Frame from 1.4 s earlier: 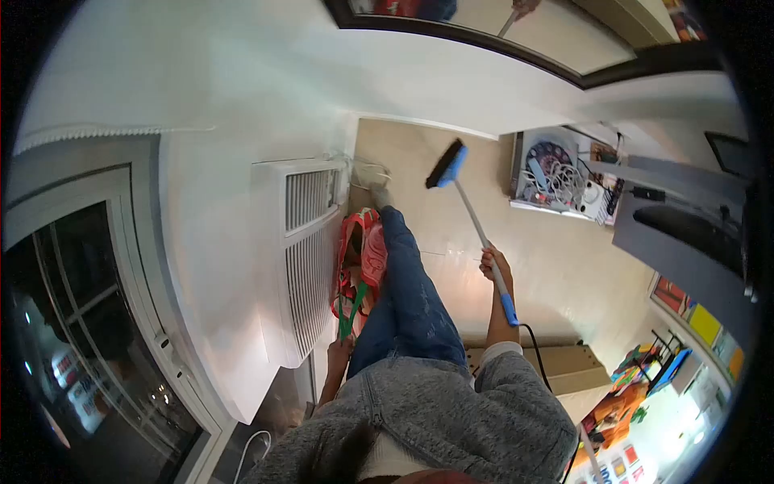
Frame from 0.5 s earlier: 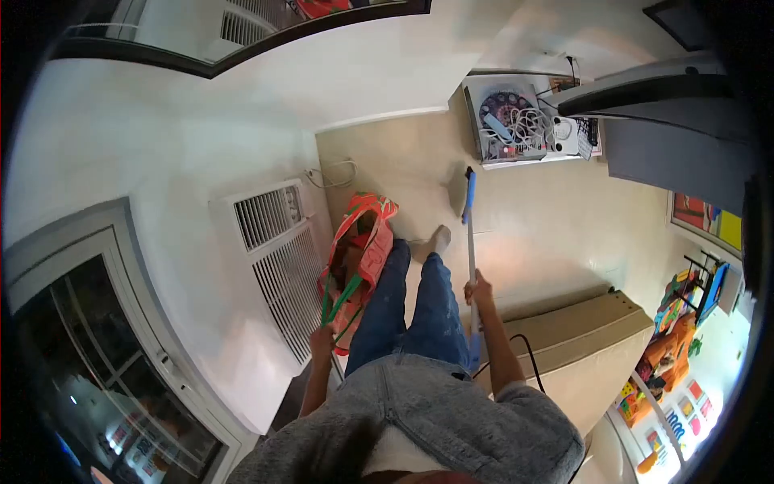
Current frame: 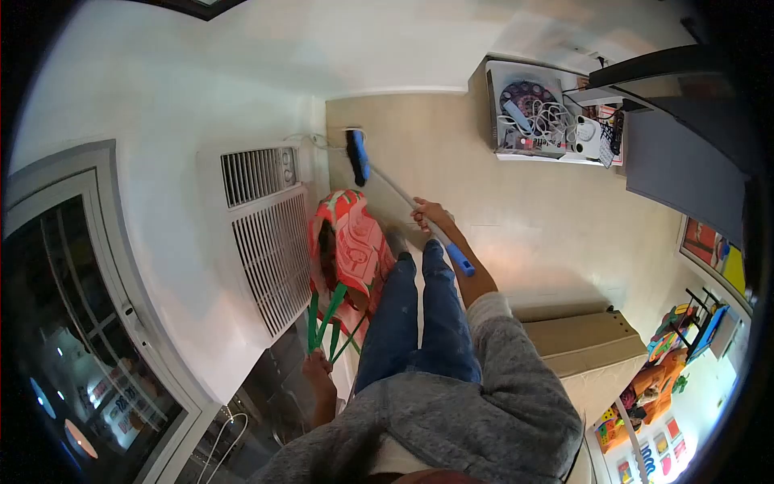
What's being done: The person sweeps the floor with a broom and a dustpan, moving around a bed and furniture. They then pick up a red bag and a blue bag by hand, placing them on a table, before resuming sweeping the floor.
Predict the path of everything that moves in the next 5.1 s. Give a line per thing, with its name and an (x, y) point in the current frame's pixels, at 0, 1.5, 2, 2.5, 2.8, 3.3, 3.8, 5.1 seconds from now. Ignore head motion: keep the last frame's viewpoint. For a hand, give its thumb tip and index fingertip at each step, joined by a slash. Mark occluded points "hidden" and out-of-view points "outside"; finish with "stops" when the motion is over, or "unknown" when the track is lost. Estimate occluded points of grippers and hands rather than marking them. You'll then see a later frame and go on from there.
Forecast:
blue broom with grey handle: (403, 196) (410, 200) (489, 209) (494, 188) (513, 271) (490, 233) (509, 310) (553, 290)
red tote bag with green handles: (348, 260) (358, 243) (379, 168) (354, 146) (344, 155) (355, 152) (362, 149) (362, 149)
left hand: (317, 353)/(325, 359) (317, 298)/(321, 307) (303, 168)/(308, 178) (269, 123)/(274, 126) (279, 160)/(274, 159) (331, 189)/(321, 182) (399, 267)/(392, 257) (343, 431)/(337, 427)
right hand: (414, 224)/(409, 214) (425, 233)/(428, 215) (484, 237)/(489, 223) (502, 212)/(495, 212) (504, 301)/(510, 288) (500, 260)/(498, 250) (513, 338)/(517, 320) (550, 310)/(551, 299)

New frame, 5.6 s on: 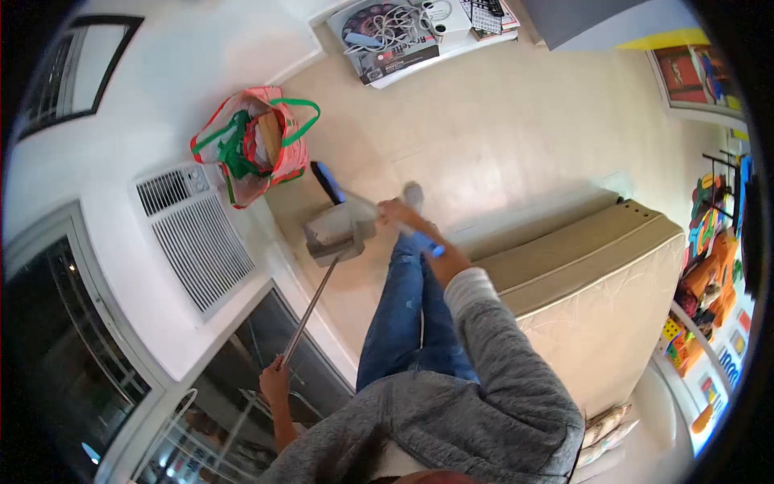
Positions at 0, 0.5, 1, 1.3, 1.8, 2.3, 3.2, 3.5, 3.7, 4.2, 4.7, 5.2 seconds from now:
blue broom with grey handle: (366, 204) (507, 95) (496, 143) (535, 136) (553, 168) (491, 246) (461, 266) (503, 217) (576, 222) (522, 248) (620, 184) (645, 181)
grey long-handled dustpan: (336, 234) (356, 174) (375, 157) (385, 150) (433, 115) (459, 97) (479, 99) (473, 98) (468, 98) stops
left hand: (283, 365)/(280, 359) (284, 290)/(278, 279) (320, 238)/(316, 228) (343, 213)/(341, 197) (420, 121)/(425, 104) (465, 48)/(466, 34) (496, 32)/outside (471, 21)/outside (493, 57)/(485, 40) (502, 43)/(500, 40) stops
right hand: (382, 216)/(375, 206) (530, 118)/(525, 112) (519, 187)/(515, 167) (552, 165)/(544, 150) (559, 193)/(558, 180) (451, 298)/(464, 289) (458, 270)/(452, 264) (502, 205)/(500, 206) (567, 227)/(564, 224) (527, 242)/(527, 247) (624, 164)/(622, 166) (641, 175)/(639, 183)

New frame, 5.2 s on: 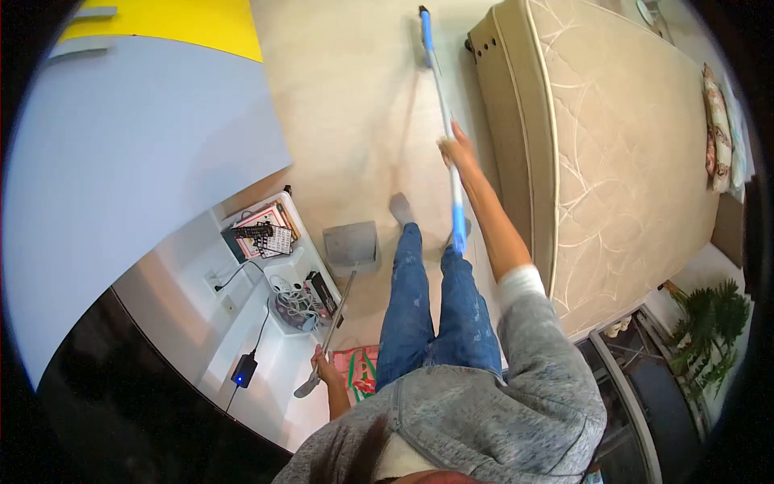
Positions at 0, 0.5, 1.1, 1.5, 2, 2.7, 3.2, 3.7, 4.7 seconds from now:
blue broom with grey handle: (444, 111) (457, 150) (405, 128) (444, 120) (496, 185) (420, 86) (352, 171) (346, 163) (363, 57)
grey long-handled dustpan: (352, 247) (348, 248) (345, 247) (346, 234) (350, 250) (373, 265) (376, 264) (357, 233) (337, 252)
left hand: (319, 353)/(318, 352) (318, 353)/(317, 353) (319, 352)/(318, 352) (345, 363)/(339, 362) (399, 439)/(392, 438) (432, 382)/(434, 390) (431, 367)/(434, 373) (414, 341)/(417, 347) (429, 337)/(428, 330)
right hand: (435, 134)/(448, 117) (461, 207)/(472, 178) (409, 143)/(409, 147) (454, 129)/(461, 129) (560, 195)/(531, 181) (474, 96)/(445, 85) (385, 156)/(372, 155) (378, 151)/(363, 149) (414, 29)/(383, 33)

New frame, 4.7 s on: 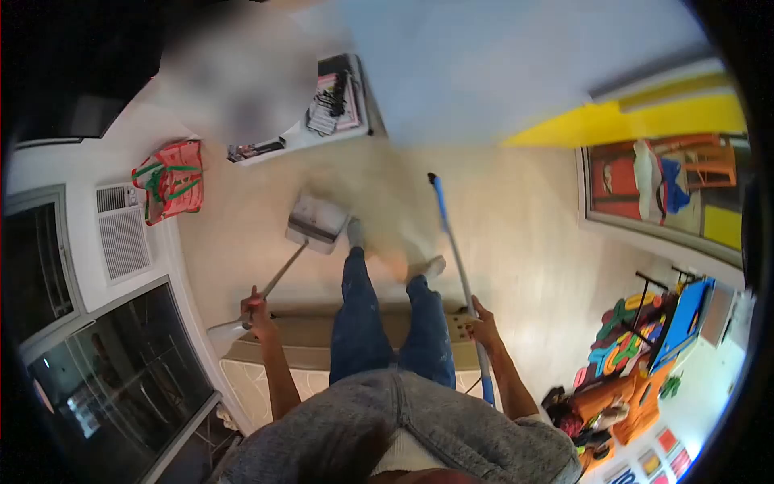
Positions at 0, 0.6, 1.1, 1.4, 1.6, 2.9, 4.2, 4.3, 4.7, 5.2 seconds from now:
blue broom with grey handle: (463, 276) (357, 99) (346, 123) (360, 131) (360, 163) (465, 228) (483, 277) (461, 248) (549, 217) (578, 295)
grey long-handled dustpan: (317, 223) (293, 205) (282, 202) (278, 191) (274, 195) (327, 238) (415, 244) (423, 244) (459, 231) (504, 214)
left hand: (250, 301)/(256, 300) (231, 282)/(233, 283) (228, 274)/(229, 271) (221, 269)/(224, 263) (219, 267)/(226, 270) (249, 308)/(245, 308) (321, 299)/(317, 299) (330, 291)/(325, 290) (377, 260)/(375, 255) (438, 237)/(437, 235)
right hand: (472, 318)/(476, 294) (360, 109)/(358, 109) (345, 138)/(350, 131) (366, 140)/(361, 150) (363, 183)/(370, 177) (482, 247)/(481, 247) (482, 309)/(485, 292) (464, 263)/(463, 254) (553, 233)/(550, 228) (575, 308)/(570, 306)

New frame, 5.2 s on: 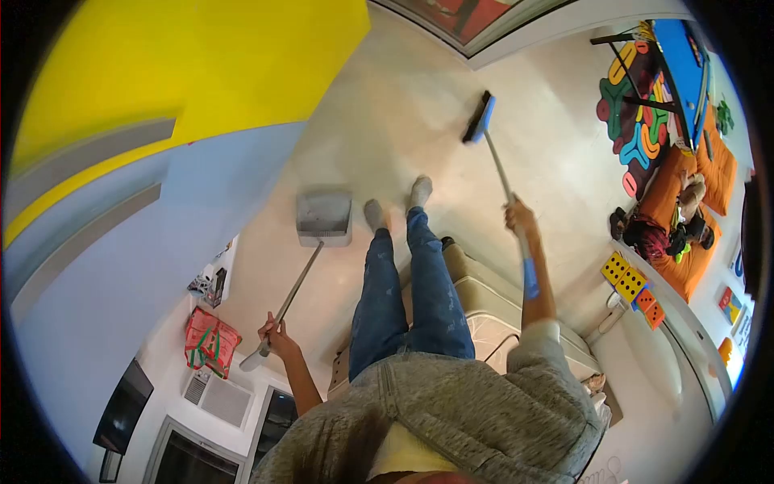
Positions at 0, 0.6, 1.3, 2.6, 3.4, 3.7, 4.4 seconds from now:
blue broom with grey handle: (503, 179) (457, 186) (484, 173) outside (460, 135) (428, 104) (533, 144)
grey long-handled dustpan: (324, 218) (339, 202) (342, 171) (334, 112) (347, 147) (376, 157) (483, 164)
left hand: (274, 324)/(269, 328) (273, 304)/(268, 307) (270, 275)/(266, 278) (279, 243)/(276, 247) (283, 257)/(280, 261) (287, 247)/(285, 252) (388, 208)/(386, 214)
right hand: (510, 198)/(503, 199) (476, 223)/(476, 207) (482, 208)/(485, 191) outside (470, 168)/(472, 150) (446, 121)/(438, 118) (533, 165)/(527, 158)

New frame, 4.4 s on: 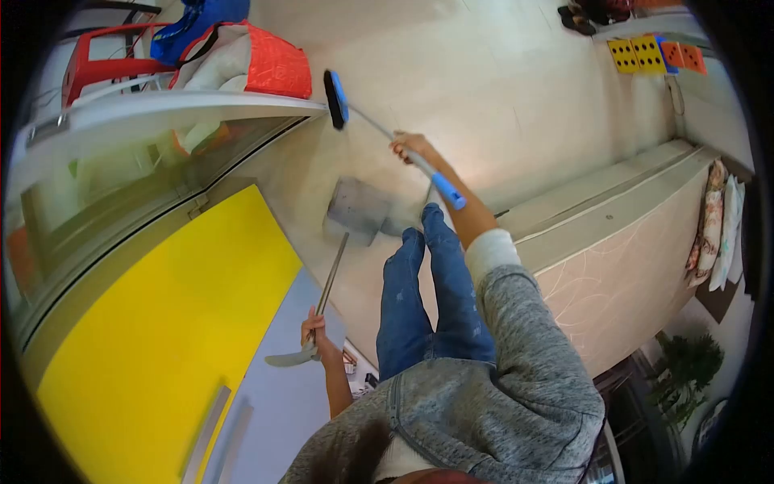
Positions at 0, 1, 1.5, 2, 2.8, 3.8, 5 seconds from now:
blue broom with grey handle: (381, 128) (460, 297) (416, 212) (477, 207) (562, 179) (652, 183) (712, 147)
grey long-handled dustpan: (358, 211) (458, 115) (448, 127) (461, 123) (547, 128) (662, 147) (715, 149)
left hand: (323, 320)/(321, 327) (336, 123)/(333, 126) (337, 85)/(334, 86) (348, 63)/(346, 64) (514, 60)/(516, 57) (676, 108)/(679, 111) (726, 125)/(726, 126)
right hand: (398, 144)/(396, 138) (439, 352)/(453, 337) (394, 216)/(403, 220) (456, 210)/(469, 214) (545, 176)/(553, 180) (650, 192)/(646, 191) (712, 149)/(711, 147)

